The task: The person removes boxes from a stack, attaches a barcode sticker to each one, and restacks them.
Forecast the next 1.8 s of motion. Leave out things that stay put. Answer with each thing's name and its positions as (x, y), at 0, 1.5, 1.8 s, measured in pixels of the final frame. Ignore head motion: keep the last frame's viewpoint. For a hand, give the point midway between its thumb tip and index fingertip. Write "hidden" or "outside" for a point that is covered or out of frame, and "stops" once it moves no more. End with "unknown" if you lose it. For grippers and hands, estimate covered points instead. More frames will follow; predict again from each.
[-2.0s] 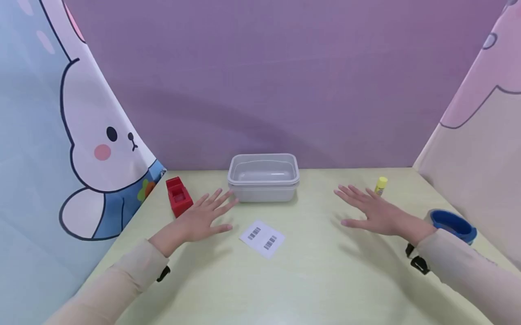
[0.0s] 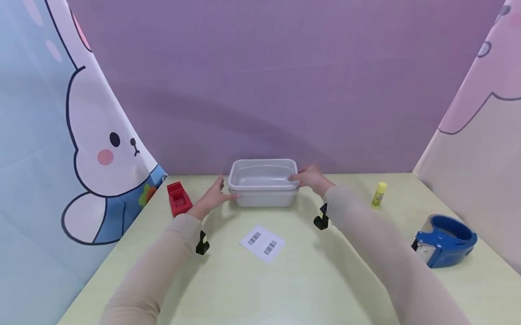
right hand: (292, 176) (295, 176) (299, 169)

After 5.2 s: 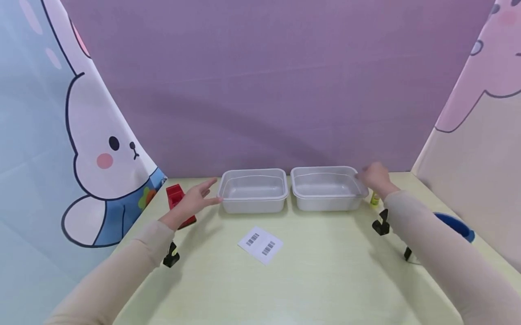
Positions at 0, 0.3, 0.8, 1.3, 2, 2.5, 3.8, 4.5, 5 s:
barcode sticker: (268, 248) (268, 248) (268, 248) (268, 248) (269, 247) (273, 246) (274, 240) (276, 243) (282, 235)
barcode sticker: (252, 239) (252, 239) (252, 239) (252, 239) (254, 238) (255, 239) (253, 238) (255, 242) (260, 250)
white sticker backing sheet: (260, 245) (260, 245) (260, 245) (260, 245) (263, 243) (264, 243) (263, 240) (265, 244) (272, 249)
left hand: (217, 188) (229, 195) (248, 214) (253, 231) (259, 240) (262, 240) (261, 226) (262, 230) (260, 236)

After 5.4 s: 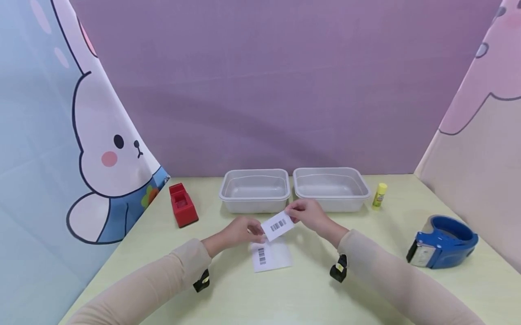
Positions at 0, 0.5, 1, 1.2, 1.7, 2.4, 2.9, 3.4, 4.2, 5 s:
barcode sticker: (278, 225) (269, 217) (258, 213) (256, 211) (254, 208) stops
left hand: (263, 239) (256, 226) (246, 219) (245, 216) (243, 212) (243, 212) (246, 210) (248, 211) (249, 212) (241, 213)
right hand: (284, 212) (280, 211) (269, 215) (267, 213) (264, 209) (264, 207) (264, 207) (263, 208) (257, 206) (265, 214)

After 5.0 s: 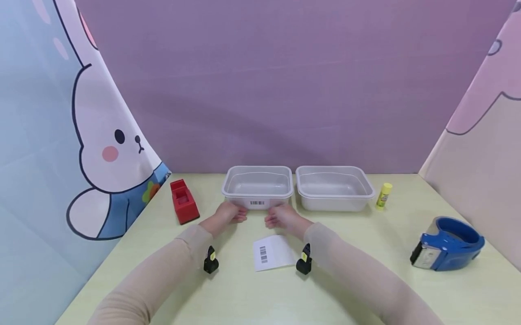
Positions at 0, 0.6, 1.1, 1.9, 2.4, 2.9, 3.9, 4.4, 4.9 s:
barcode sticker: (263, 255) (263, 255) (263, 255) (263, 254) (268, 256) (268, 245) (311, 213) (324, 204) (329, 208)
left hand: (242, 211) (257, 236) (258, 249) (260, 239) (257, 243) (255, 246) (300, 220) (312, 209) (317, 211)
right hand: (267, 212) (273, 220) (271, 237) (267, 239) (267, 240) (275, 231) (324, 212) (337, 210) (341, 209)

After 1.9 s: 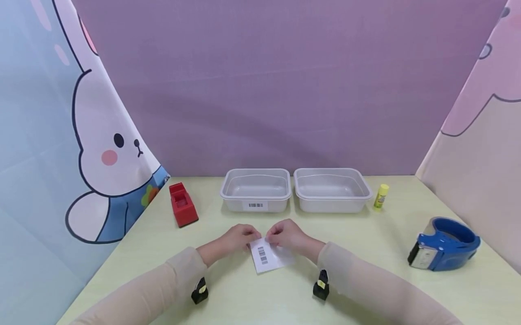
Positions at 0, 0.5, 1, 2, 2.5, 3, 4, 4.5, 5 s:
barcode sticker: (262, 255) (267, 258) (266, 247) (309, 214) (322, 205) (327, 210) (331, 207) stops
left hand: (259, 241) (256, 245) (253, 248) (299, 222) (310, 210) (315, 212) (319, 212) (318, 215) (320, 209)
right hand: (265, 241) (265, 242) (274, 233) (322, 213) (334, 211) (339, 210) stops

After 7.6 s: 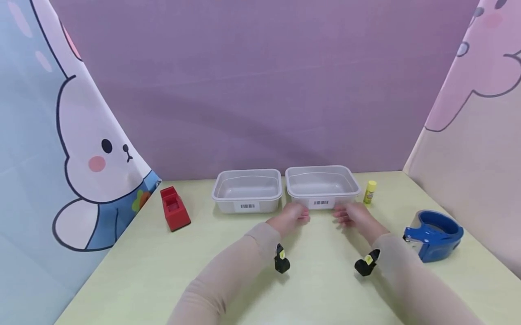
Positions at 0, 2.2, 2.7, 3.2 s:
white plastic box: (322, 187) (321, 187) (317, 174) (313, 160)
barcode sticker: (322, 202) (321, 203) (315, 188) (309, 173)
left hand: (307, 211) (213, 190) stops
right hand: (334, 209) (356, 185) unknown

